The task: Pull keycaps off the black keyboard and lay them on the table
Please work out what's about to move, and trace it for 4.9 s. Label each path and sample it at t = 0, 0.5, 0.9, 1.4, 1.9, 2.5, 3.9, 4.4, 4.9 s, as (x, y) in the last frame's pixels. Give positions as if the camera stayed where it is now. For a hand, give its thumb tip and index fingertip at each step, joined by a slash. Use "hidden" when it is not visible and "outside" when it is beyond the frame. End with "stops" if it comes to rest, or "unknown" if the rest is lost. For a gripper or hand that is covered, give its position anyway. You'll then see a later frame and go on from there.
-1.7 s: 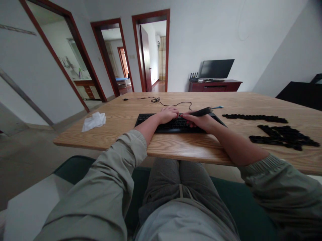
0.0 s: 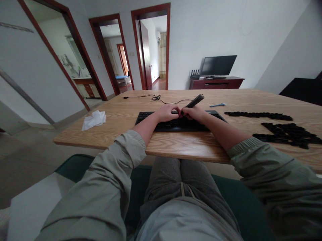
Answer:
black brush with keycap puller end: (192, 104) (184, 102) (177, 102) (178, 103) (178, 106) (176, 106) (158, 95) stops
black keycap: hidden hidden hidden hidden hidden hidden (178, 118) (190, 116) (266, 111)
left hand: (178, 116)/(180, 115) (180, 114)/(180, 112) (177, 113)/(177, 112) (177, 112)/(175, 112) (177, 111)/(175, 109) (173, 109)/(173, 108) (161, 99)/(161, 98) stops
right hand: (182, 112)/(182, 115) (180, 111)/(178, 114) (184, 113)/(181, 113) (182, 118)/(176, 118) (182, 118)/(175, 117) (181, 120)/(174, 114) (179, 120)/(175, 118) (193, 118)/(190, 118) (265, 112)/(267, 112)

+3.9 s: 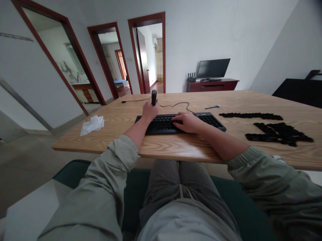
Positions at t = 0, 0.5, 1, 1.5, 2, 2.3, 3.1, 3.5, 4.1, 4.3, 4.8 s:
black brush with keycap puller end: (154, 99) (154, 99) (155, 99) (156, 101) (157, 101) (161, 102) (175, 110) (181, 106) (180, 109) (180, 109) (183, 110)
black keycap: (174, 121) (185, 119) (258, 112) (260, 115) (260, 117) hidden hidden hidden hidden hidden hidden
left hand: (157, 103)/(158, 103) (157, 103)/(157, 102) (157, 104)/(158, 103) (158, 105)/(158, 103) (159, 106)/(159, 104) (163, 109)/(162, 107) (171, 116)/(175, 112) (169, 120)/(167, 117) (166, 121)/(166, 121) stops
right hand: (175, 123)/(172, 121) (188, 121)/(185, 121) (257, 113)/(258, 113) (247, 108)/(254, 114) (251, 112)/(249, 110) (193, 111)/(190, 110) (169, 113)/(168, 109) (176, 104)/(177, 111) (174, 108)/(178, 116) (175, 109)/(179, 116) (176, 111)/(178, 116)

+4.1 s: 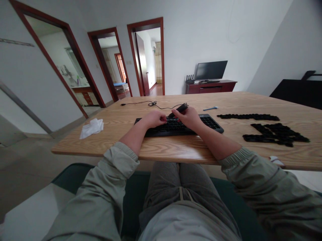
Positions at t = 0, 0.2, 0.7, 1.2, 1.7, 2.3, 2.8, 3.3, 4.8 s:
black brush with keycap puller end: (178, 111) (178, 111) (180, 112) (183, 116) (181, 112) (180, 113) (182, 114) (181, 115) (173, 112)
right hand: (172, 111)/(176, 118) (173, 111)/(177, 118) (174, 114)/(177, 118) (174, 119)/(177, 120) (174, 112)/(177, 118) (174, 112)/(177, 116) (175, 115)/(178, 116) (173, 117)/(176, 117) (167, 114)/(170, 114)

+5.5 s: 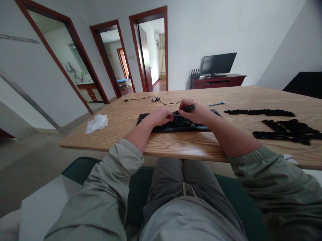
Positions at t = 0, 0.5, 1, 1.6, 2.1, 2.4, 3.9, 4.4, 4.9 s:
left hand: (171, 120)/(172, 121) (171, 119)/(171, 119) (169, 114)/(170, 112) (171, 118)/(172, 116) (170, 119)/(173, 115) (169, 120)/(172, 118) (174, 118)/(175, 116) (142, 110)/(142, 110) (148, 112)/(149, 112)
right hand: (180, 112)/(181, 111) (177, 115)/(178, 114) (178, 115)/(176, 114) (176, 115)/(173, 114) (177, 117)/(173, 116) (177, 117)/(172, 118) (173, 111)/(174, 116) (178, 104)/(176, 112) unknown

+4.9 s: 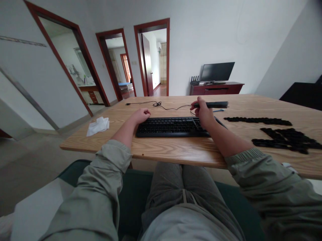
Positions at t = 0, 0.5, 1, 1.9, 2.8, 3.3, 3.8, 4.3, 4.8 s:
black brush with keycap puller end: (194, 112) (194, 113) (188, 116) (185, 116) (184, 115) (184, 115) (183, 115) (182, 115) (185, 121)
left hand: (149, 116)/(151, 116) (170, 124)/(171, 123) (170, 123)/(170, 121) (170, 123)/(169, 124) (171, 122)/(170, 124) (170, 122)/(169, 123) (170, 123)/(170, 124) stops

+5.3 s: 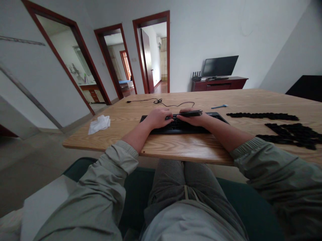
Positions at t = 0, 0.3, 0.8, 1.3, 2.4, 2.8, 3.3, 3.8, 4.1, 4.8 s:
black brush with keycap puller end: (189, 114) (188, 111) (192, 110) (190, 107) (175, 105) (174, 105) (174, 104) (174, 104) (169, 99) (156, 93)
black keycap: hidden hidden hidden hidden hidden hidden hidden hidden (177, 119) (188, 110)
left hand: (172, 120)/(171, 118) (177, 120)/(180, 112) (179, 121)/(176, 120) (177, 121)/(178, 119) (173, 112)/(174, 112) (174, 110)/(171, 112) (176, 109)/(172, 113) (174, 107)/(171, 113) (171, 104)/(169, 110) (162, 97)/(159, 106)
right hand: (177, 117)/(178, 117) (177, 116)/(173, 114) (180, 111)/(181, 116) (178, 113)/(179, 114) (180, 115)/(178, 113) (178, 124)/(171, 119) (178, 123)/(171, 119) (178, 124)/(171, 118) (178, 123)/(171, 115) (190, 112)/(188, 111)

